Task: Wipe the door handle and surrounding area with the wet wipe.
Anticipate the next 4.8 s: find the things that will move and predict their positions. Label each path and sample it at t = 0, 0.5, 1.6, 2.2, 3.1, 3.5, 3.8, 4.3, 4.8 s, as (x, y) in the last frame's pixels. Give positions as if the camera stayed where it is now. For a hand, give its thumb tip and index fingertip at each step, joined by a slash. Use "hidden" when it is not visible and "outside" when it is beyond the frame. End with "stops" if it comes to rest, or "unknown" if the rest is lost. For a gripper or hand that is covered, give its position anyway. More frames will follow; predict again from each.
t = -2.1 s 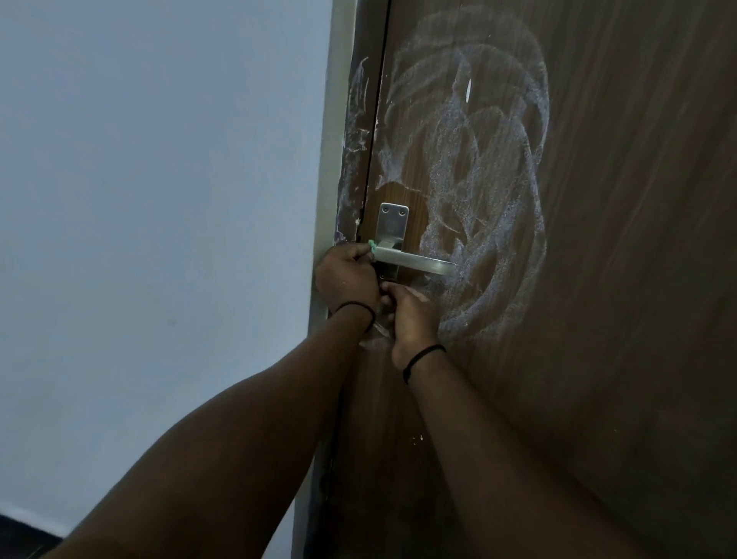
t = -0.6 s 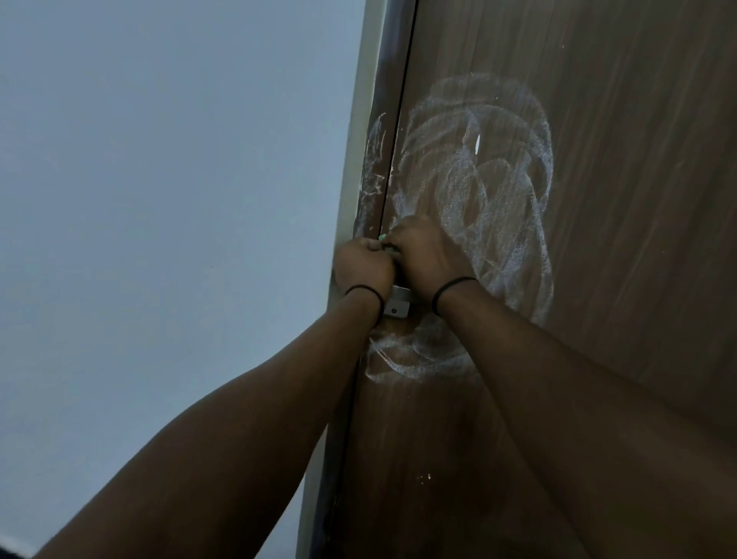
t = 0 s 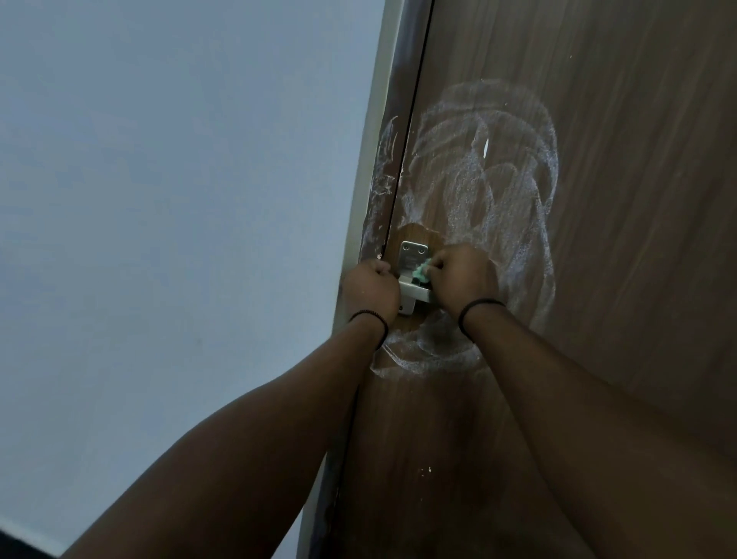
small green wet wipe: (421, 273) (421, 278) (391, 289) (396, 287) (422, 293) (404, 305) (406, 299) (394, 273) (410, 291)
left hand: (382, 270)/(391, 263) (385, 275)/(399, 273) (378, 285)/(390, 278) (384, 289)/(400, 284) (382, 300)/(393, 300) (397, 302)/(396, 297) (403, 301)/(405, 299) (387, 282)/(390, 274) (400, 291)/(404, 286)
right hand: (428, 266)/(427, 272) (424, 274)/(429, 280) (402, 285)/(391, 284) (402, 289)/(397, 293) (419, 308)/(416, 298) (395, 315)/(392, 307) (400, 308)/(397, 306) (410, 332)/(406, 328) (418, 332)/(412, 329)

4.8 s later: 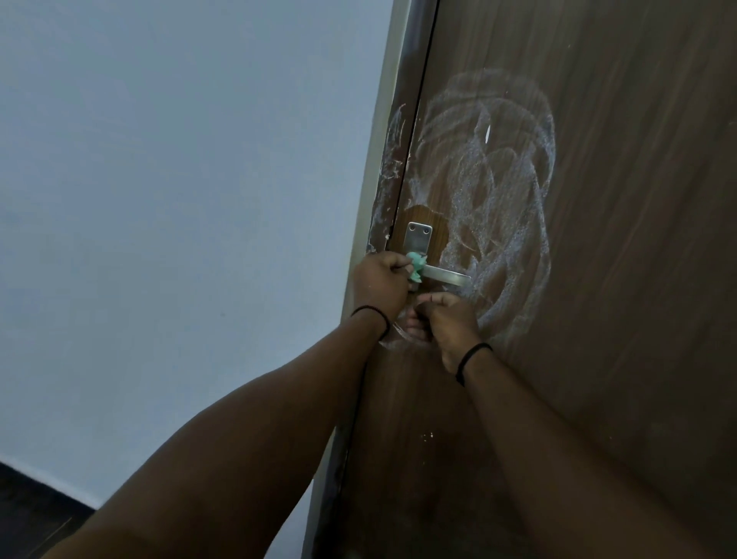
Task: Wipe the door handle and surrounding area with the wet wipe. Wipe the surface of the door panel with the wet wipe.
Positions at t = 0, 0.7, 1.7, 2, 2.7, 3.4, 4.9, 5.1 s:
small green wet wipe: (415, 267) (409, 257) (408, 255) (429, 274) (401, 276) (418, 301) (388, 331) (393, 300)
left hand: (406, 267)/(409, 263) (380, 274)/(389, 277) (385, 245)/(408, 268) (385, 249)/(400, 264) (384, 267)/(395, 274) (415, 300)/(413, 289) (387, 337)/(383, 338) (388, 306)/(388, 309)
right hand: (422, 305)/(415, 302) (427, 255)/(411, 250) (414, 275)/(400, 260) (453, 291)/(431, 269) (402, 277)/(399, 271) (422, 303)/(421, 302) (412, 328)/(415, 331) (413, 318)/(417, 321)

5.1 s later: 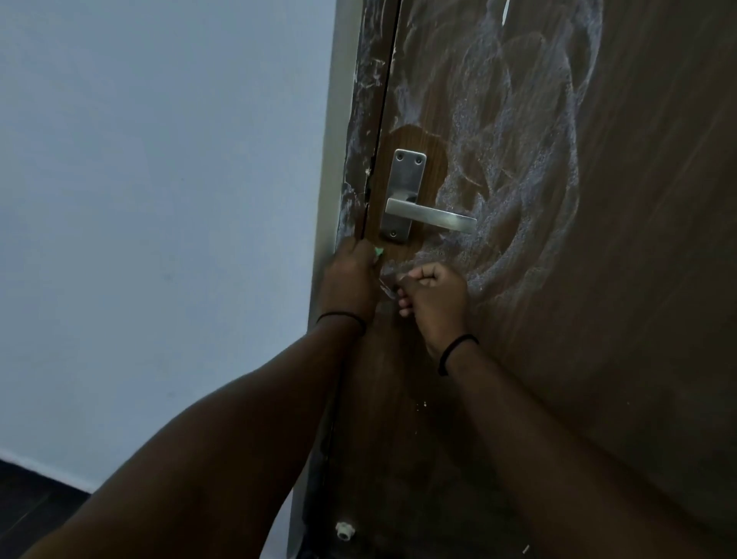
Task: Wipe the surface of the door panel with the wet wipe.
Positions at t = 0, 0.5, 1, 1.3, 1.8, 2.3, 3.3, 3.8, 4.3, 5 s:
small green wet wipe: (378, 254) (381, 280) (393, 250) (393, 273) (399, 273) (405, 307) (425, 267) (426, 268) (426, 267) (429, 313)
left hand: (372, 261)/(372, 266) (375, 293)/(374, 296) (383, 258)/(386, 261) (385, 284)/(387, 286) (395, 277)/(394, 280) (398, 302)/(404, 305) (399, 274)/(392, 285) (398, 274)/(390, 284) (386, 306)/(378, 320) (373, 292)/(371, 305)
right hand: (402, 276)/(407, 279) (406, 286)/(412, 289) (413, 292)/(415, 295) (417, 295)/(420, 298) (420, 294)/(424, 297) (424, 310)/(411, 291) (440, 264)/(438, 264) (438, 263)/(435, 264) (432, 270)/(430, 272) (431, 317)/(425, 315)

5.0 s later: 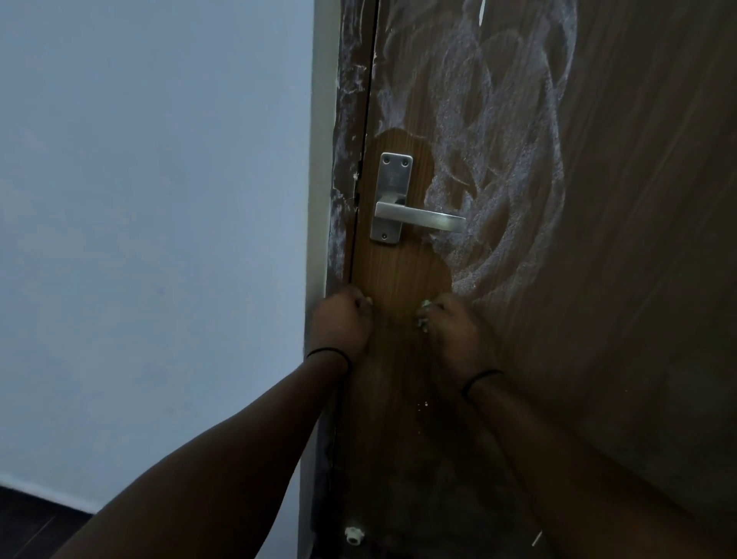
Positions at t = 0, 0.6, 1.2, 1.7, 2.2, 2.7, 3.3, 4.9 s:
small green wet wipe: (425, 313) (456, 282) (426, 248) (421, 264) (435, 308) (487, 305) (472, 279) (450, 262)
left hand: (368, 296)/(367, 309) (397, 307)/(399, 262) (397, 300)/(391, 252) (391, 300)/(392, 253) (389, 304)/(393, 254) (401, 306)/(394, 255) (424, 324)/(427, 275) (423, 320)/(431, 274)
right hand: (427, 317)/(421, 316) (465, 286)/(459, 272) (415, 260)/(412, 258) (425, 268)/(426, 274) (439, 310)/(437, 313) (494, 308)/(487, 310) (485, 280)/(478, 278) (453, 273)/(444, 271)

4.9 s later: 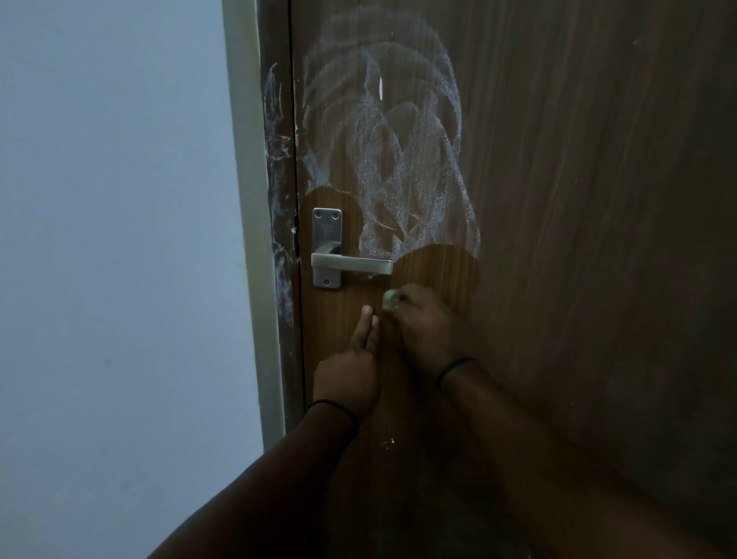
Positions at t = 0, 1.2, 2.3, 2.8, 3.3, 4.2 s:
small green wet wipe: (391, 299) (359, 232) (410, 240) (425, 234) (454, 253) (464, 195)
left hand: (373, 357)/(376, 312) (351, 376)/(345, 329) (354, 372)/(347, 328) (382, 333)/(376, 280) (385, 323)/(386, 269) (382, 313)/(388, 267)
right hand: (395, 309)/(388, 307) (351, 291)/(359, 241) (388, 302)/(407, 248) (409, 289)/(423, 242) (446, 310)/(461, 259) (445, 258)/(460, 207)

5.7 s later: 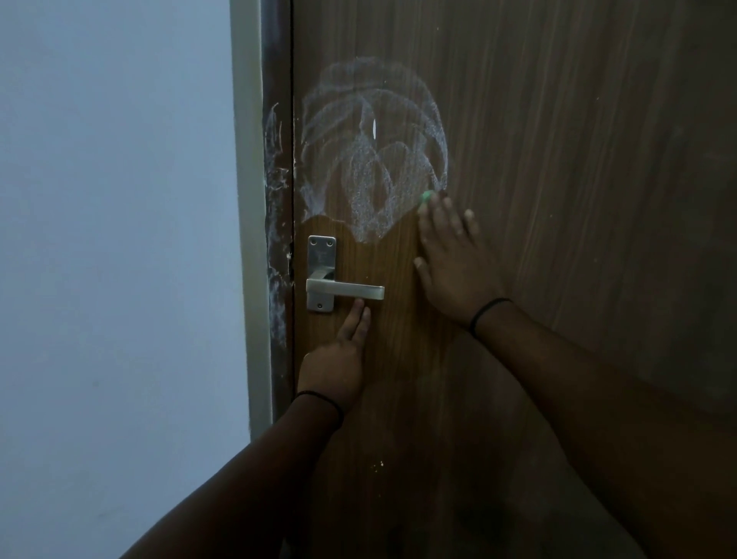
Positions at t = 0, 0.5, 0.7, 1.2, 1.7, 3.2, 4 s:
small green wet wipe: (427, 196) (403, 228) (408, 200) (362, 248) (372, 209) (392, 185) (455, 174)
right hand: (423, 252)/(430, 204) (411, 279)/(409, 232) (404, 256)/(409, 207) (399, 281)/(367, 252) (399, 253)/(377, 214) (392, 235)/(394, 191) (443, 232)/(459, 187)

